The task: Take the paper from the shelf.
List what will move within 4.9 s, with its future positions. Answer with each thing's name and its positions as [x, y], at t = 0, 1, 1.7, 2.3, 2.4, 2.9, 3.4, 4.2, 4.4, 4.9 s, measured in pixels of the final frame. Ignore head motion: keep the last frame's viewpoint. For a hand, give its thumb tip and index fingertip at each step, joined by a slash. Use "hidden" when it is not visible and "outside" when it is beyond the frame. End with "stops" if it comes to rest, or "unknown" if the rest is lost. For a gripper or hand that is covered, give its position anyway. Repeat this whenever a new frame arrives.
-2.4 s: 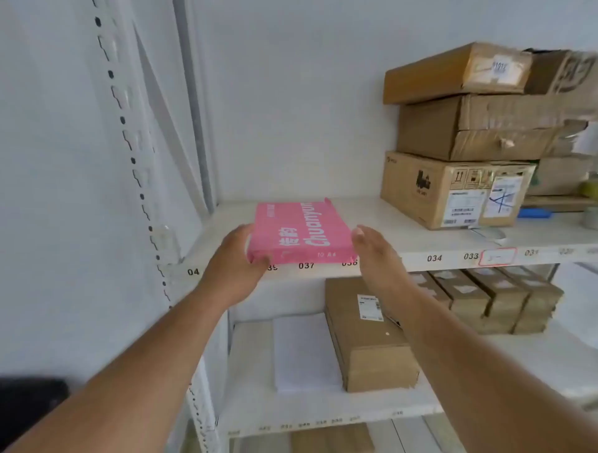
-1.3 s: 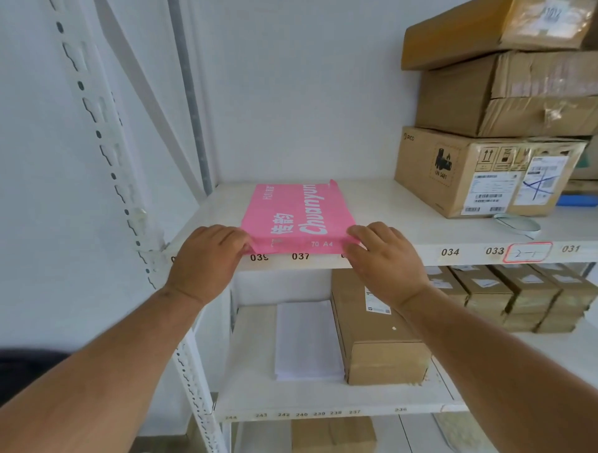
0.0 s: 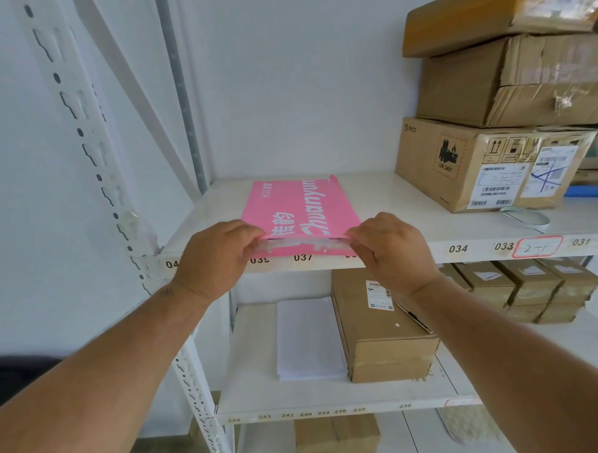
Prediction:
left hand: [262, 238]/[262, 234] [263, 247]/[266, 225] [299, 256]/[294, 234] [294, 243]/[294, 234] [293, 243]/[292, 236] [294, 243]/[296, 235] [295, 241]/[294, 236] [294, 239]/[288, 236] stops
right hand: [354, 237]/[352, 238] [309, 273]/[327, 281] [312, 263]/[308, 272] [310, 264]/[306, 257] [308, 263]/[306, 257] [306, 256]/[304, 250] [305, 253]/[305, 246] [312, 251]/[309, 246] [312, 252]/[309, 246] [312, 251]/[305, 249]

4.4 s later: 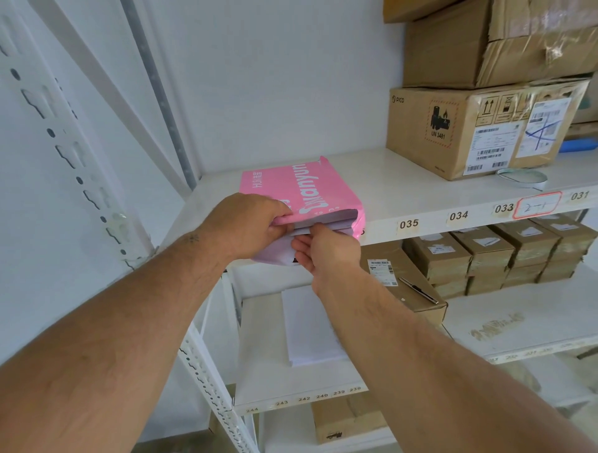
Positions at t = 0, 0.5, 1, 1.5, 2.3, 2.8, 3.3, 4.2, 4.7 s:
pink paper ream package: [303, 201] [301, 201] [301, 200] [302, 200] [293, 194] [289, 198] [296, 195] [302, 187] [302, 184]
stack of white paper sheets: [320, 228] [318, 226] [317, 225] [322, 225] [322, 218] [324, 244] [323, 256] [331, 250] [383, 336]
left hand: [294, 224]/[283, 224] [291, 221]/[286, 222] [293, 220]/[290, 213] [299, 224]/[296, 218] [306, 224]/[298, 211] [307, 220]/[317, 205] [279, 236]/[294, 218] [300, 218]/[298, 214] [302, 225]/[298, 222]
right hand: [312, 235]/[308, 229] [312, 234]/[304, 233] [308, 232]/[305, 233] [310, 226]/[303, 231] [315, 223]/[303, 215] [333, 250]/[320, 255] [334, 262]/[327, 253] [363, 261]/[347, 252] [477, 358]/[446, 376]

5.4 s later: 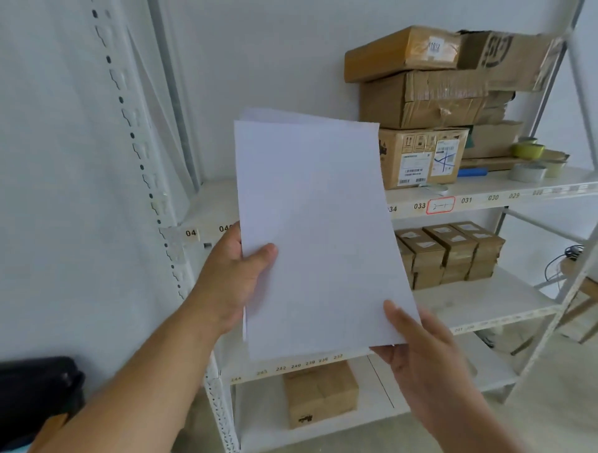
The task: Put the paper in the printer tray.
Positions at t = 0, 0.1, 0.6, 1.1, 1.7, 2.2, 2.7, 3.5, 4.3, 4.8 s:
stack of white paper sheets: [320, 234] [328, 231] [405, 238] outside outside outside outside outside outside outside
left hand: [275, 249]/[277, 225] [275, 246]/[280, 221] [371, 207]/[379, 191] outside outside outside outside outside outside outside
right hand: [391, 302]/[374, 294] [407, 296]/[379, 288] [457, 327]/[432, 318] outside outside outside outside outside outside outside

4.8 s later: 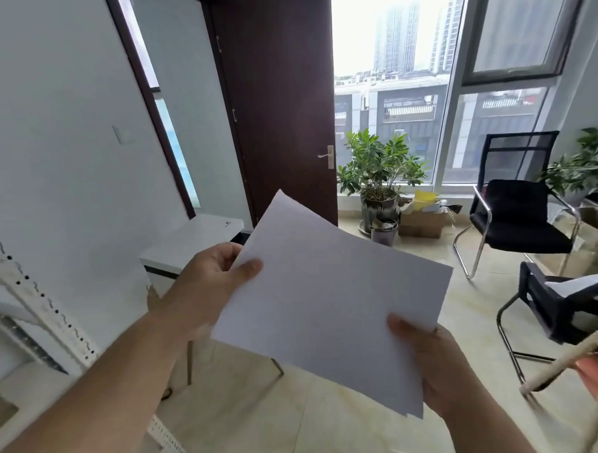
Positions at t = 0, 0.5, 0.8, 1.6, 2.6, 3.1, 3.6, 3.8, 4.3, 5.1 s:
stack of white paper sheets: [332, 301] [344, 219] [333, 199] [324, 206] [296, 222] [293, 254] [289, 262] [284, 272] [281, 282] [279, 284]
left hand: [257, 260]/[259, 264] [242, 219]/[271, 210] [241, 195]/[264, 188] [273, 189]/[271, 184] [290, 234]/[288, 232] [295, 268]/[292, 265] [289, 274]/[289, 274] [280, 287]/[284, 287] [281, 298]/[284, 295] [282, 303]/[276, 304]
right hand: [390, 320]/[379, 314] [390, 252]/[385, 238] [372, 228]/[372, 206] [355, 206]/[348, 204] [313, 220]/[309, 220] [315, 241]/[308, 244] [305, 261]/[302, 265] [302, 275]/[299, 275] [297, 288]/[297, 291] [304, 288]/[300, 289]

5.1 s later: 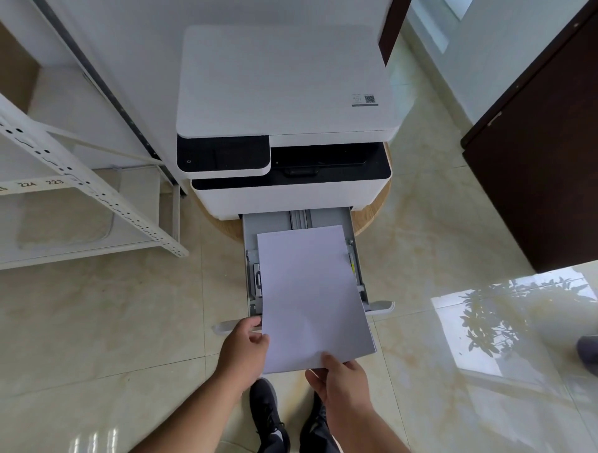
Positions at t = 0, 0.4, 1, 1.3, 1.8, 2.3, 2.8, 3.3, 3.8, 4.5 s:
stack of white paper sheets: [310, 297] [308, 286] [307, 277] [306, 271] [306, 266] [304, 261] stops
left hand: [265, 335]/[264, 319] [264, 337]/[261, 323] [280, 352]/[271, 322] [272, 340]/[272, 322] [265, 329]/[263, 318] [266, 319]/[260, 310] [265, 320]/[260, 308] [273, 322]/[270, 309] [288, 341]/[296, 315] [282, 337]/[299, 316]
right hand: [324, 359]/[320, 347] [319, 345]/[318, 334] [344, 335]/[342, 333] [345, 329]/[342, 328] [339, 318]/[334, 317] [337, 307]/[336, 307] [334, 299]/[333, 299] [334, 300]/[329, 299] [325, 319]/[324, 303] [328, 330]/[319, 320]

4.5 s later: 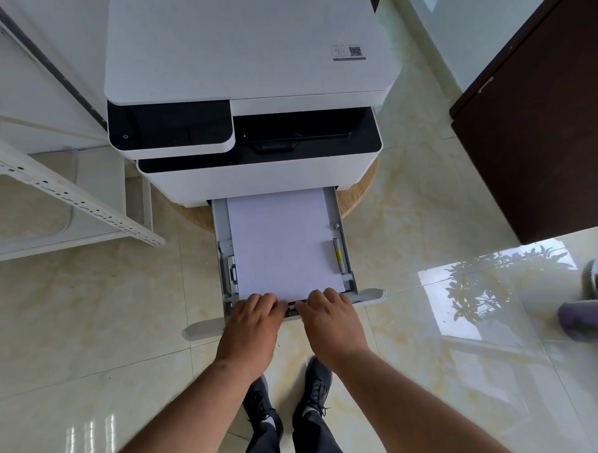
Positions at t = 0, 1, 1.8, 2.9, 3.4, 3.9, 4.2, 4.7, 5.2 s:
left hand: [264, 336]/[281, 311] [268, 330]/[280, 305] [231, 289]/[228, 282] [238, 275]/[232, 272] [235, 334]/[217, 299] [227, 339]/[217, 309] [225, 335]/[217, 306] [223, 318]/[214, 289] [219, 323]/[213, 293]
right hand: [314, 326]/[304, 315] [313, 326]/[301, 311] [349, 265]/[349, 255] [344, 261]/[344, 273] [354, 301]/[361, 277] [363, 301]/[359, 277] [364, 296]/[360, 271] [361, 286]/[357, 263] [360, 284]/[356, 261]

